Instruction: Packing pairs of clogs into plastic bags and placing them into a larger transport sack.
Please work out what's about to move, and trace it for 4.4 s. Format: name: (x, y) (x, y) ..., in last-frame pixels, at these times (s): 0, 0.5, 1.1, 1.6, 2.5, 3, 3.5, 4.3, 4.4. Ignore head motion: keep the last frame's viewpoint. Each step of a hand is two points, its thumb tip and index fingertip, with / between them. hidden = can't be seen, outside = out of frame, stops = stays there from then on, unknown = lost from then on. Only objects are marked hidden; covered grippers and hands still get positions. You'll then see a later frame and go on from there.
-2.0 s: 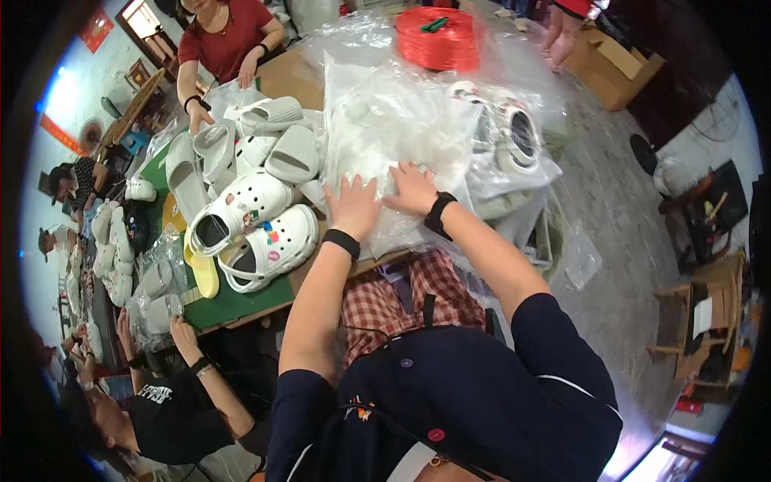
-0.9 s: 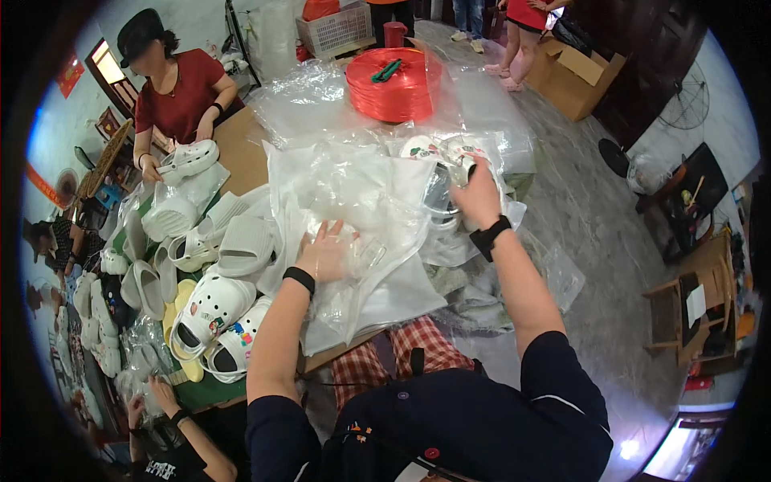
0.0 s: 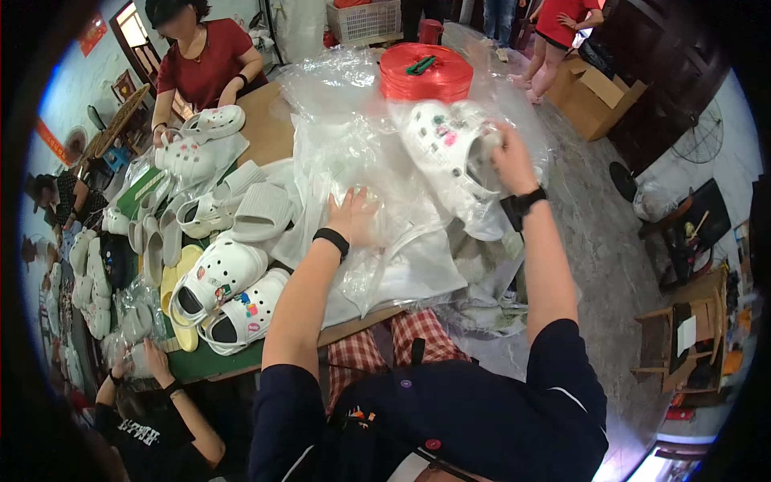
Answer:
clear plastic bag: (367, 199) (355, 228) (363, 234) (355, 226) (347, 253) (347, 253) (347, 253) (339, 247) (344, 238)
pair of white clogs with charms: (233, 295) (233, 295) (233, 295) (233, 295) (235, 291) (244, 298) (279, 346) (306, 361) (313, 356)
left hand: (379, 246)/(376, 202) (336, 237)/(339, 221) (340, 254)/(336, 247) (277, 204)/(273, 195) (223, 302)/(207, 286) (237, 311)/(224, 312) (282, 348)/(282, 346) (284, 278)/(277, 247) (290, 275)/(283, 245)
right hand: (496, 149)/(495, 127) (400, 225)/(397, 196) (412, 244)/(426, 218) (442, 157)/(445, 145) (356, 317)/(346, 306) (318, 355)/(305, 343) (310, 350)/(297, 336) (325, 387)/(333, 378) (335, 385)/(343, 375)

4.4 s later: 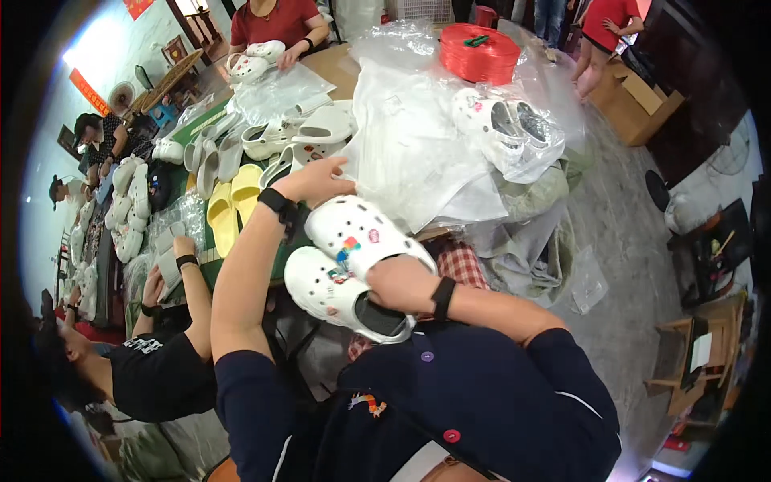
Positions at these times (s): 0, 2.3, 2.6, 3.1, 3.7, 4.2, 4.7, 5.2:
clear plastic bag: (410, 151) (467, 55) (440, 104) (439, 150) (436, 112) (423, 124) (415, 128) (445, 126)
pair of white clogs with charms: (357, 268) hidden hidden hidden (476, 237) (459, 209) (449, 197) (451, 171)
left hand: (353, 181)/(349, 160) (389, 57)/(387, 51) (389, 161)/(378, 155) (414, 220)/(401, 188) (417, 140)/(414, 138) (411, 168)/(411, 161) (379, 179)/(382, 182) (462, 200)/(456, 152)

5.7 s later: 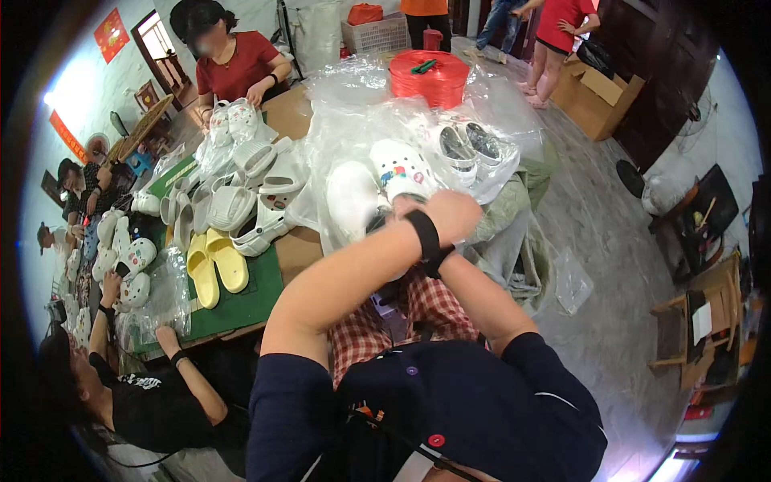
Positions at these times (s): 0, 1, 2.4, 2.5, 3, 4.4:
clear plastic bag: (379, 175) (377, 215) (381, 228) (379, 227) (375, 225) (503, 299)
pair of white clogs with charms: (383, 190) (392, 185) (380, 215) (379, 218) (375, 218) (512, 291)
left hand: (459, 224)/(455, 223) (329, 296)/(329, 292) (323, 275)/(320, 270) (328, 267)/(327, 269) (336, 263)/(343, 274) (478, 276)/(471, 276)
right hand: (386, 220)/(390, 207) (398, 185)/(405, 182) (459, 231)/(457, 233) (427, 239)/(423, 252) (415, 249)/(410, 267) (527, 318)/(519, 324)

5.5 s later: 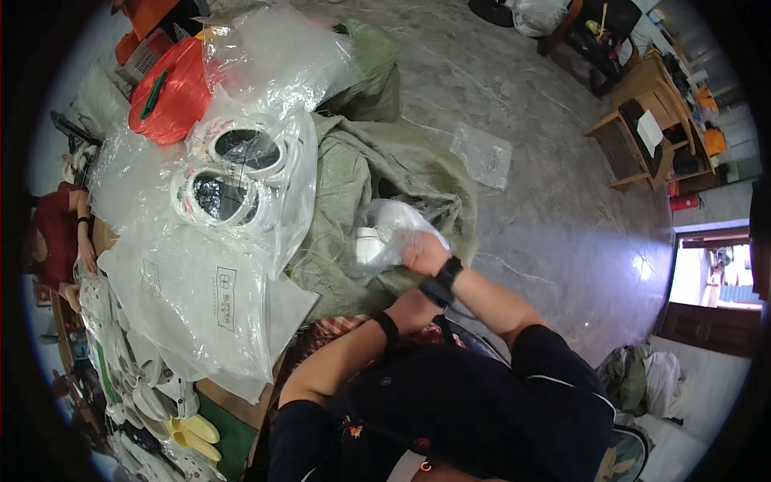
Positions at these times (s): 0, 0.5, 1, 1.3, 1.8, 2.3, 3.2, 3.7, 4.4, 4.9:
clear plastic bag: (392, 239) (440, 149) hidden hidden hidden hidden hidden hidden hidden hidden
pair of white clogs with charms: (389, 234) (443, 144) hidden hidden hidden hidden hidden hidden hidden hidden
pair of white clogs with charms: hidden hidden hidden hidden (110, 385) (116, 345) (142, 415) (166, 397) (168, 406) (216, 442)
large green woven sack: (379, 199) (387, 217) (397, 210) (365, 240) (350, 272) stops
left hand: (439, 307)/(443, 302) (444, 325)/(444, 322) (417, 299)/(421, 291) (358, 328)/(357, 308) (119, 377)/(109, 370) (115, 344)/(107, 343) (174, 417)/(169, 422) (199, 446)/(207, 432) (197, 416)/(192, 413) (224, 449)/(212, 430)
right hand: (409, 231)/(411, 236) (425, 159)/(415, 164) (422, 211)/(421, 211) (383, 185)/(379, 173) (227, 353)/(217, 347) (253, 357)/(241, 357) (183, 396)/(184, 370) (173, 411)/(174, 372) (187, 411)/(183, 407) (219, 430)/(212, 410)

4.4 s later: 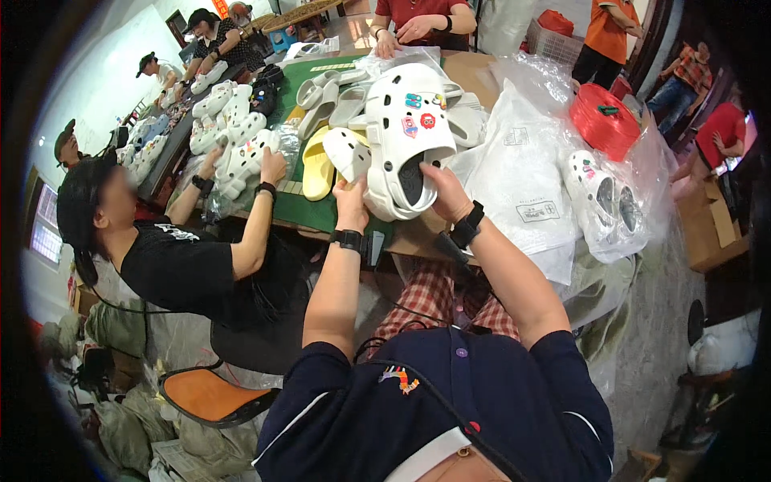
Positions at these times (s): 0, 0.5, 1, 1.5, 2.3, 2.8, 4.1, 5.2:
pair of white clogs with charms: (398, 142) (348, 196) (354, 204) (458, 180) (573, 296) (575, 281) (534, 241) (519, 219)
clear plastic bag: (524, 187) (524, 187) (524, 187) (524, 187) (516, 187) (506, 183) (520, 169) (506, 165)
left hand: (361, 175)/(356, 168) (324, 205)/(343, 191) (327, 218)/(342, 203) (380, 186)/(419, 183) (505, 237)/(499, 231) (491, 222)/(485, 219) (488, 211)/(491, 192) (574, 218)/(582, 193)
right hand: (421, 168)/(409, 162) (373, 201)/(393, 195) (374, 211)/(386, 195) (483, 207)/(491, 178) (583, 305)/(591, 286) (586, 285)/(589, 264) (552, 243)/(556, 238) (523, 221)/(523, 223)

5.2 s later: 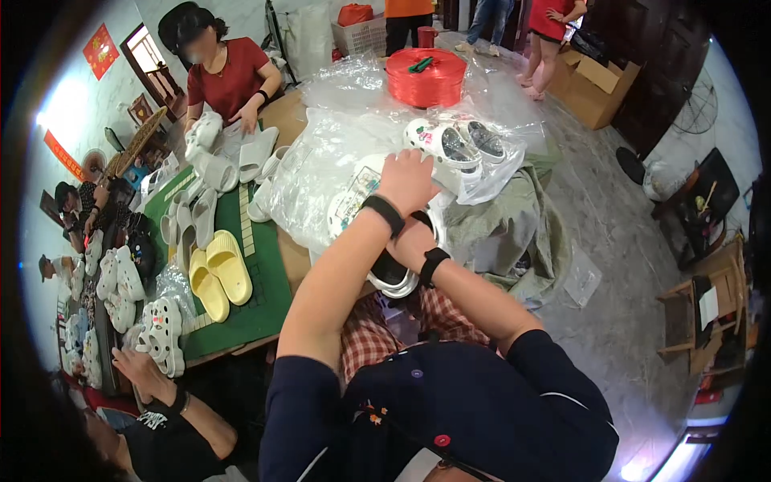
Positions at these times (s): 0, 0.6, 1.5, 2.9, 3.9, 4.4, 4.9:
pair of white clogs with charms: (385, 229) (402, 204) (382, 196) (396, 172) (383, 179) (381, 175) (393, 181)
clear plastic bag: (349, 187) (401, 172) (354, 175) (348, 177) (364, 180) (370, 180) (384, 191)
left hand: (434, 191)/(428, 164) (490, 234)/(487, 233) (356, 244)/(334, 223) (397, 249)/(394, 244) (443, 207)/(440, 203) (439, 200)/(435, 200) (474, 257)/(473, 241)
right hand: (392, 227)/(395, 226) (420, 212)/(423, 208) (402, 189)/(395, 180) (415, 160)/(391, 155) (397, 199)/(395, 184) (405, 198)/(407, 182) (403, 193)/(407, 175)

